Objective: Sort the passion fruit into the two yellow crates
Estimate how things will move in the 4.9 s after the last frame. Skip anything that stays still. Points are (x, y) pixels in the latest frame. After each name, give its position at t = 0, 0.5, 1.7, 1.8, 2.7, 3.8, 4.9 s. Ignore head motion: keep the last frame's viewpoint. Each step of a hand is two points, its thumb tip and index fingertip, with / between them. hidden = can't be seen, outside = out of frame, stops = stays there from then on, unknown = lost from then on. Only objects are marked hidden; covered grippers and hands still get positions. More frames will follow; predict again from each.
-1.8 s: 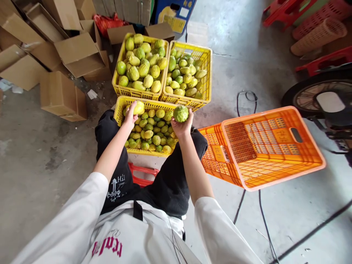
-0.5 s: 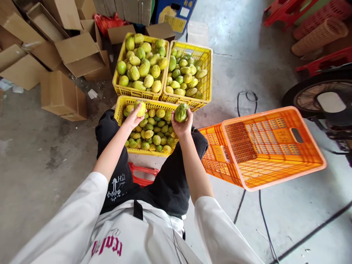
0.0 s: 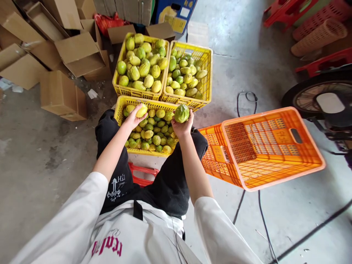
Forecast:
smooth yellow passion fruit: (141, 111) (140, 108) hidden hidden (150, 122) stops
large wrinkled green passion fruit: (182, 114) (182, 114) (165, 125) (164, 126) (161, 130) (162, 130) (165, 129)
right hand: (189, 110)/(181, 108) (190, 109)/(183, 108) (166, 117)/(160, 116) (165, 118)/(159, 116) (159, 124)/(153, 121) (160, 122)/(153, 119) (164, 119)/(154, 117)

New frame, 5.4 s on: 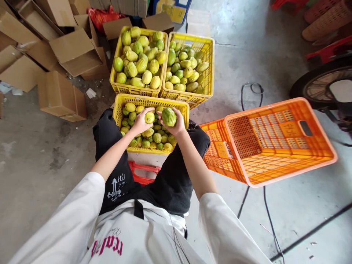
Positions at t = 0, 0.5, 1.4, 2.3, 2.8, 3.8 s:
smooth yellow passion fruit: (150, 117) (145, 115) (146, 114) (140, 111) (135, 111) (132, 116)
large wrinkled green passion fruit: (169, 117) (175, 115) (175, 116) (173, 116) (168, 119) (151, 91)
left hand: (151, 123)/(154, 111) (155, 113)/(149, 114) (141, 105)/(147, 108) (136, 103)/(140, 104) (136, 103)/(137, 103) (129, 109)/(130, 108)
right hand: (172, 106)/(163, 109) (182, 104)/(174, 105) (182, 108)/(179, 109) (177, 109)/(173, 108) (173, 112)/(170, 112) (152, 85)/(150, 88)

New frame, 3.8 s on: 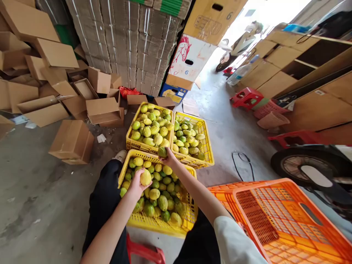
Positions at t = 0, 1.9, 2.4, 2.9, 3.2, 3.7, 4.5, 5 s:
smooth yellow passion fruit: (145, 178) (168, 172) hidden hidden hidden hidden hidden hidden
large wrinkled green passion fruit: (163, 152) (170, 203) hidden hidden hidden hidden hidden hidden
left hand: (143, 170)/(144, 169) (170, 166)/(170, 165) (169, 155)/(167, 155) unknown
right hand: (164, 147)/(163, 150) (174, 212)/(169, 207) (178, 198)/(177, 196) (175, 195)/(174, 198) (172, 197)/(174, 198) (174, 197)/(173, 202) (176, 195)/(173, 199) (174, 192)/(172, 197)

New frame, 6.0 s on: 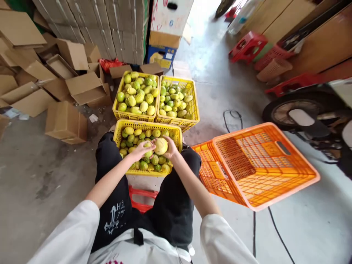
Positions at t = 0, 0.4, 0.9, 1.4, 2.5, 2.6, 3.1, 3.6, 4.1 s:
small yellow-green passion fruit: (147, 150) (144, 153) (148, 154) (138, 150) (138, 147) (138, 146) (141, 147) (139, 147) (138, 142)
left hand: (157, 147)/(152, 147) (150, 146)/(148, 148) (152, 147)/(150, 148) (143, 142)/(141, 146) (143, 138)/(140, 141) (140, 136)/(140, 141) (146, 139)/(142, 141) (140, 140)/(141, 141) (136, 137)/(138, 138)
right hand: (162, 135)/(159, 137) (161, 143)/(158, 141) (161, 138)/(157, 139) (160, 141)/(157, 139) (165, 138)/(159, 138) (164, 138)/(157, 139) (163, 138)/(158, 136) (163, 141)/(157, 137) (165, 137)/(160, 138)

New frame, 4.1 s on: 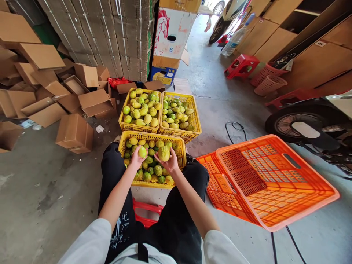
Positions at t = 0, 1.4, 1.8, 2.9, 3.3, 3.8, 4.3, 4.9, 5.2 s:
left hand: (140, 146)/(142, 147) (146, 150)/(146, 149) (145, 148)/(146, 153) (146, 149)/(147, 149) (143, 147)/(146, 147) (146, 148)/(146, 150) (141, 147)/(144, 147) (147, 148)/(147, 148) (145, 148)/(147, 148)
right hand: (168, 147)/(163, 148) (169, 148)/(164, 146) (169, 147)/(165, 146) (169, 148)/(165, 147) (175, 146)/(171, 143) stops

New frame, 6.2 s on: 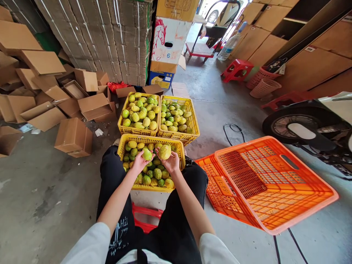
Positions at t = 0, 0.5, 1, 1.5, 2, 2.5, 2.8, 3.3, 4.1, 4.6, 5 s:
small yellow-green passion fruit: (147, 154) (143, 159) (144, 155) (144, 159) (145, 156) (143, 158) (143, 159) (143, 158) (134, 164) (143, 165) (137, 166)
large bumpy yellow passion fruit: (165, 152) (162, 156) (159, 155) (161, 160) (162, 154) (163, 157) (162, 158) (162, 155) (159, 157) (158, 163) (158, 159)
left hand: (145, 150)/(147, 150) (146, 152)/(144, 152) (142, 150)/(145, 150) (148, 154)/(148, 152) (142, 151)/(145, 151) (148, 152)/(145, 153) (146, 152)/(144, 154) (145, 151)/(142, 153) (138, 158)/(135, 160) (146, 159)/(142, 160) (137, 161)/(136, 162)
right hand: (171, 150)/(166, 146) (166, 150)/(164, 150) (164, 151)/(161, 149) (164, 150)/(160, 152) (166, 150)/(163, 148) (164, 150)/(163, 151) (164, 151)/(164, 152) (166, 150)/(164, 149) (164, 153)/(161, 153) (157, 155)/(158, 156) (161, 153)/(160, 154)

